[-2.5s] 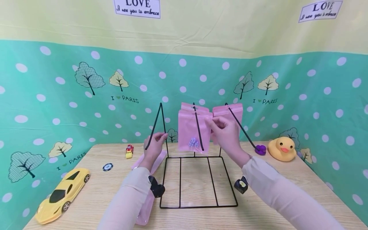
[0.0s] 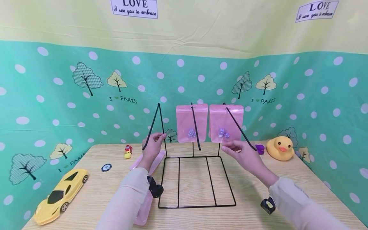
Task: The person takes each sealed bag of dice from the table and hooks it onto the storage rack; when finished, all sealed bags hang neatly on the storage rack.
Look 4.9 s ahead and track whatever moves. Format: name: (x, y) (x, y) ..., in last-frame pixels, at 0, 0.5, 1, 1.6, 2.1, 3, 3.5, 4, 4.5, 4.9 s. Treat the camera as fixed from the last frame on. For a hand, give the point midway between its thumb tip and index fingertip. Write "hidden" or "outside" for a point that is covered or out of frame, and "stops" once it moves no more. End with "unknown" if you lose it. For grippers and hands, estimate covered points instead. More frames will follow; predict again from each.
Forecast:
pink bag of dice: (144, 208) (144, 208) (144, 208) (144, 208) (144, 208) (144, 208) (144, 208) (144, 208) (144, 208) (135, 194)
left hand: (163, 135) (163, 135) (163, 135) (163, 135) (163, 136) (157, 140) (141, 153) (134, 175) (132, 186) (132, 187)
right hand: (221, 148) (223, 157) (222, 153) (218, 152) stops

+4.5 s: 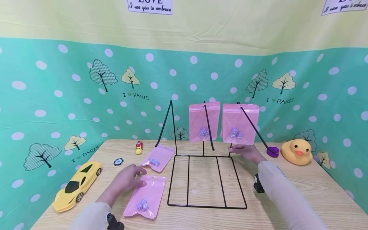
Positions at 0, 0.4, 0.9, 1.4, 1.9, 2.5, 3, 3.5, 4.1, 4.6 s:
pink bag of dice: (146, 197) (147, 196) (147, 198) (148, 199) (150, 182) (156, 178) (160, 175) (159, 170) (164, 155) (164, 147)
left hand: (143, 181) (143, 182) (143, 183) (140, 183) (138, 170) (143, 161) (146, 155) (147, 152) (151, 140) (153, 133)

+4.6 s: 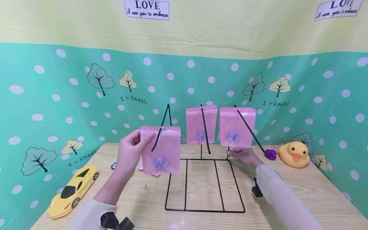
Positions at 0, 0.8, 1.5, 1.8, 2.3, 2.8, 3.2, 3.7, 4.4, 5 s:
pink bag of dice: (160, 150) (164, 136) (167, 127) (168, 125) stops
pink bag of dice: (141, 168) (141, 168) (141, 168) (141, 168) (141, 168) (141, 168) (141, 168) (161, 157) (160, 158) (158, 159)
left hand: (150, 136) (154, 122) (158, 113) (159, 111) (157, 113) (148, 122) (147, 139) (150, 155) (149, 159) (146, 156)

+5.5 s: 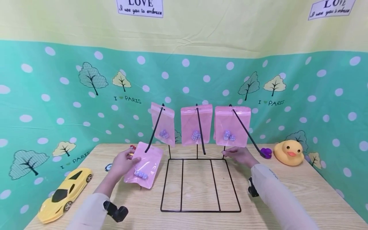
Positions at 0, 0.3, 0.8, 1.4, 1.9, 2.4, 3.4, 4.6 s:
pink bag of dice: (144, 165) (141, 168) (143, 175) (142, 184) (143, 177) (148, 172) (158, 153) (162, 131)
left hand: (134, 158) (133, 160) (135, 167) (130, 171) (131, 165) (135, 161) (145, 145) (150, 125)

